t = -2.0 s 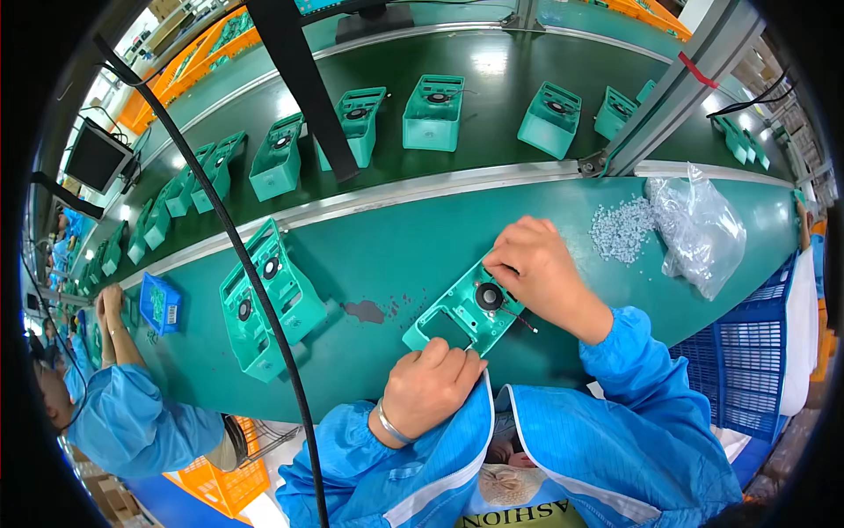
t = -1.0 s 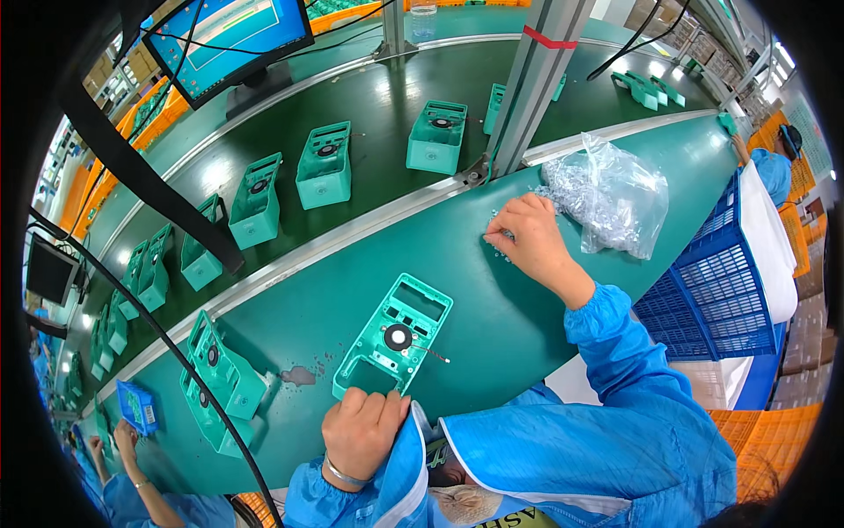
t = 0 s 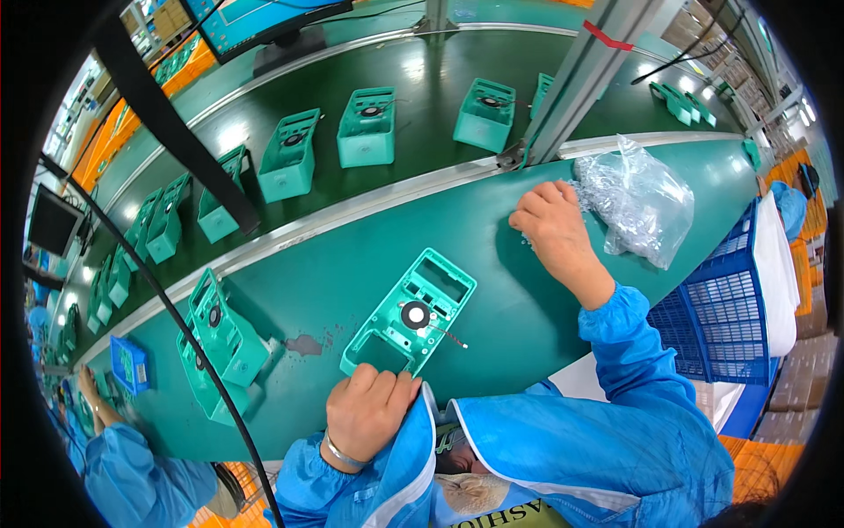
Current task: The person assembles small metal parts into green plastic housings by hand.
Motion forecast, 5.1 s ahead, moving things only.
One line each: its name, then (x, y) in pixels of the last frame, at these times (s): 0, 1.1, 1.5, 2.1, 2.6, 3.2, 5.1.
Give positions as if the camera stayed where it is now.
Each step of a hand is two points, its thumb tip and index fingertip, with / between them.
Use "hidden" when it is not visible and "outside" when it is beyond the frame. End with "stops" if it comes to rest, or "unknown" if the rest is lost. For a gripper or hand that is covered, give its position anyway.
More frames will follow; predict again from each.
green plastic housing: (410, 317) (396, 328) (393, 333) (395, 326) (402, 321) (398, 325) (292, 256)
green plastic housing: (289, 156) (289, 156) (289, 156) (289, 156) (289, 156) (289, 156) (298, 218)
left hand: (408, 385)/(403, 378) (417, 383)/(407, 382) (416, 384)/(407, 385) (417, 384)/(409, 381) (415, 383)/(408, 375) (412, 383)/(405, 379) (407, 289)/(393, 282)
right hand: (525, 227)/(518, 225) (451, 343)/(444, 334) (444, 336)/(445, 335) (446, 331)/(443, 327) (473, 316)/(461, 311) (457, 326)/(457, 321) (334, 304)/(315, 274)

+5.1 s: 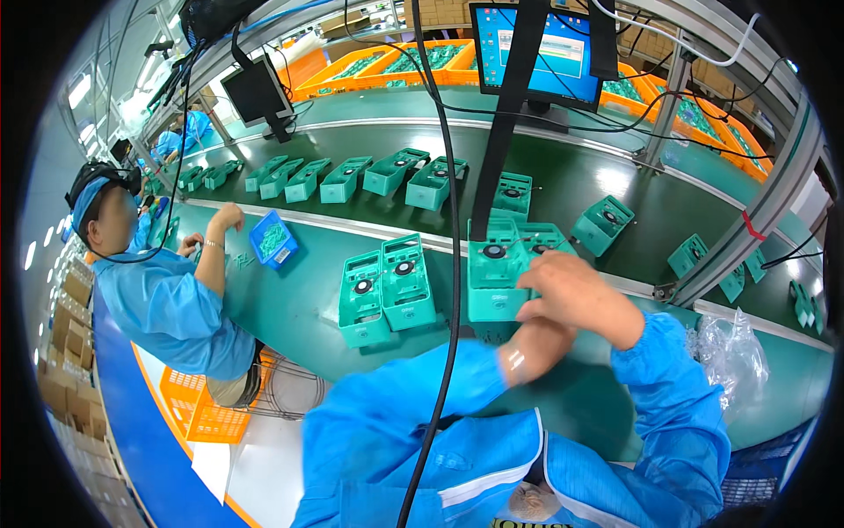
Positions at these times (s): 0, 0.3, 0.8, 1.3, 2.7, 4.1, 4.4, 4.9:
green plastic housing: (494, 271) (410, 280) stops
green plastic housing: (543, 248) (517, 273) (462, 292) stops
green plastic housing: (510, 198) (510, 198) (533, 199) (581, 334) (564, 357) (555, 359) stops
green plastic housing: (406, 280) (416, 272) (377, 258) (384, 253) stops
green plastic housing: (363, 298) (372, 282) (325, 271) stops
left hand: (552, 348)/(548, 337) (426, 347)/(420, 319) (376, 327)/(362, 289) (532, 400)/(536, 349) (514, 400)/(514, 394) stops
right hand: (524, 316)/(524, 289) (479, 338)/(488, 323) (512, 241)/(512, 218) (527, 387)/(536, 373) (632, 357)/(635, 356) (570, 359)/(572, 349) (634, 359)/(636, 351) (649, 366)/(650, 364)

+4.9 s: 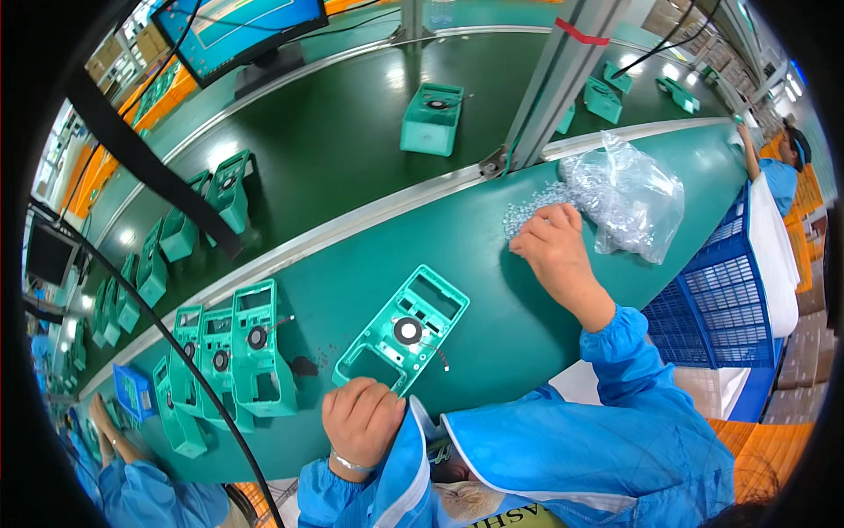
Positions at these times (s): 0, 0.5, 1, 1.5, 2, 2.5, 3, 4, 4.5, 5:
green plastic housing: (402, 333) (391, 339) (378, 342) (377, 345) (344, 193) (373, 134) stops
green plastic housing: (229, 190) (229, 190) (229, 190) (229, 190) (229, 190) (229, 190) (250, 169) (409, 355) (412, 353) (414, 343)
left hand: (400, 399)/(393, 397) (403, 398)/(398, 393) (406, 397)/(401, 392) (405, 396)/(399, 392) (349, 241)/(343, 247) (303, 164)/(288, 145) (268, 183)/(253, 183) (422, 410)/(418, 413) (426, 411)/(422, 414) (411, 411)/(410, 418)
right hand: (521, 250)/(519, 249) (513, 259)/(512, 257) (443, 354)/(436, 349) (449, 356)/(441, 349) (550, 238)/(545, 227) (511, 236)/(513, 236) (509, 235)/(511, 233) (417, 304)/(416, 301) (429, 313)/(421, 307) (491, 250)/(484, 241)

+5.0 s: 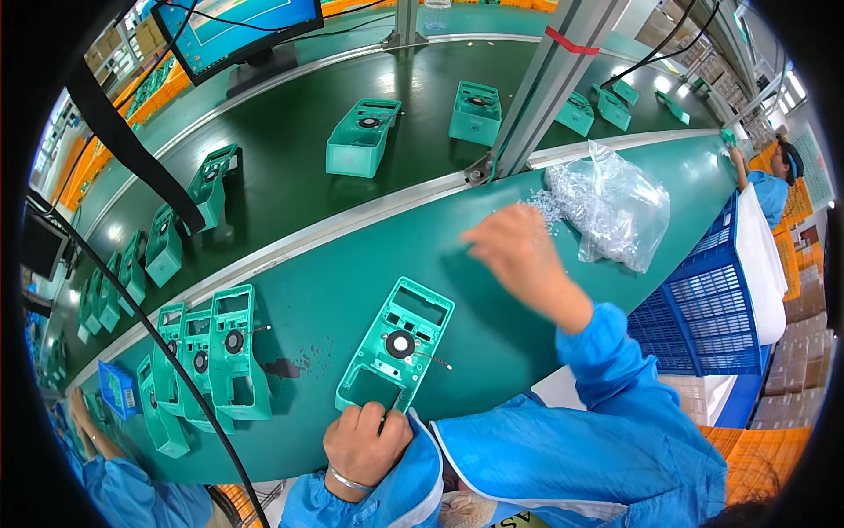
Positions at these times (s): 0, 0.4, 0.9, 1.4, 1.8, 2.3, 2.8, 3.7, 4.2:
green plastic housing: (396, 348) (397, 347) (397, 347) (398, 346) (396, 347) (386, 356) (379, 357) (382, 348) (327, 151)
left hand: (393, 417)/(392, 423) (392, 419)/(392, 423) (391, 419)/(392, 423) (392, 418)/(393, 421) (393, 422)/(393, 419) (393, 421)/(388, 421) (393, 421)/(389, 422) (385, 410)/(382, 410) (340, 192)/(328, 194)
right hand: (474, 257)/(467, 249) (488, 224)/(490, 222) (494, 225)/(494, 223) (493, 222)/(493, 219) (489, 226)/(490, 225) (434, 351)/(433, 348) (437, 367)/(431, 360) (451, 323)/(444, 312) (500, 227)/(501, 224)

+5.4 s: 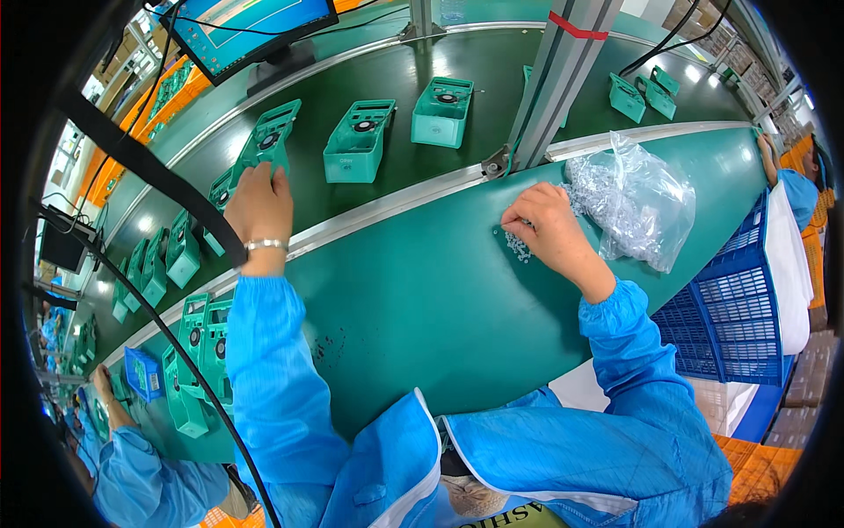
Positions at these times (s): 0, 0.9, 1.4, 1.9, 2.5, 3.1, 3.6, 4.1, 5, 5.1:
green plastic housing: (265, 145) (404, 354) (396, 358) (397, 360) (395, 346) (327, 178) (320, 141) (330, 152) stops
green plastic housing: (220, 207) (220, 207) (220, 207) (220, 207) (220, 207) (220, 207) (220, 207) (256, 172) (372, 326) (376, 332)
left hand: (278, 173)/(270, 177) (404, 420)/(404, 404) (404, 420)/(405, 405) (404, 418)/(407, 405) (389, 409)/(391, 395) (338, 216)/(330, 214) (329, 163)/(320, 167) (279, 175)/(262, 159) (380, 381)/(372, 363) (385, 392)/(379, 374)
right hand: (506, 230)/(508, 227) (502, 238)/(499, 235) (435, 361)/(432, 357) (446, 375)/(438, 370) (443, 349)/(438, 342) (518, 238)/(517, 237) (520, 242)/(517, 238) (518, 238)/(521, 235) (506, 281)/(505, 279) (503, 284)/(501, 282)

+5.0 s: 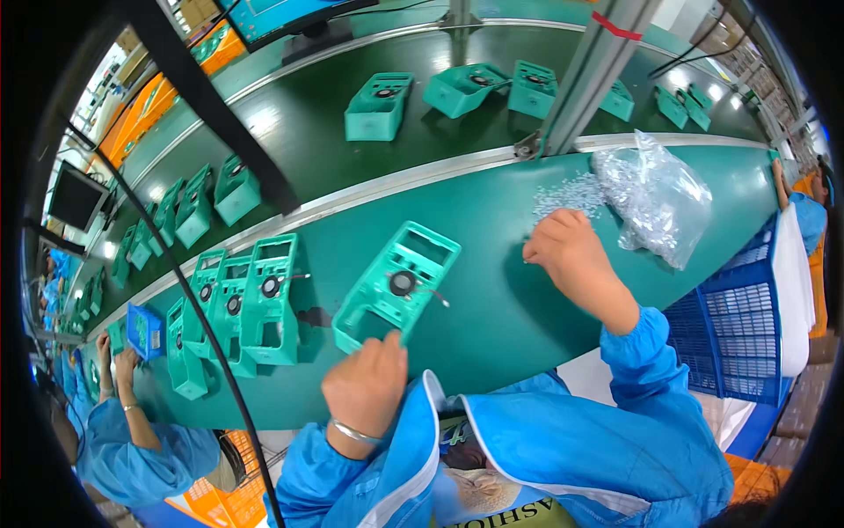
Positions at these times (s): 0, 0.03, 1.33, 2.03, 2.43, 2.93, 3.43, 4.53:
green plastic housing: (397, 288) (401, 294) (418, 320) (421, 314) (420, 315) (428, 314) (429, 315) (424, 325)
left hand: (396, 349)/(391, 328) (400, 361)/(396, 341) (409, 382)/(417, 358) (407, 380)/(415, 356) (404, 380)/(413, 357) (412, 381)/(417, 356) (410, 382)/(417, 358) (412, 388)/(423, 353)
right hand: (529, 259)/(529, 257) (526, 262)/(526, 258) (435, 292)/(424, 286) (551, 235)/(549, 227) (532, 243)/(532, 239) (537, 242)/(538, 237) (499, 274)/(499, 267) (451, 331)/(449, 326)

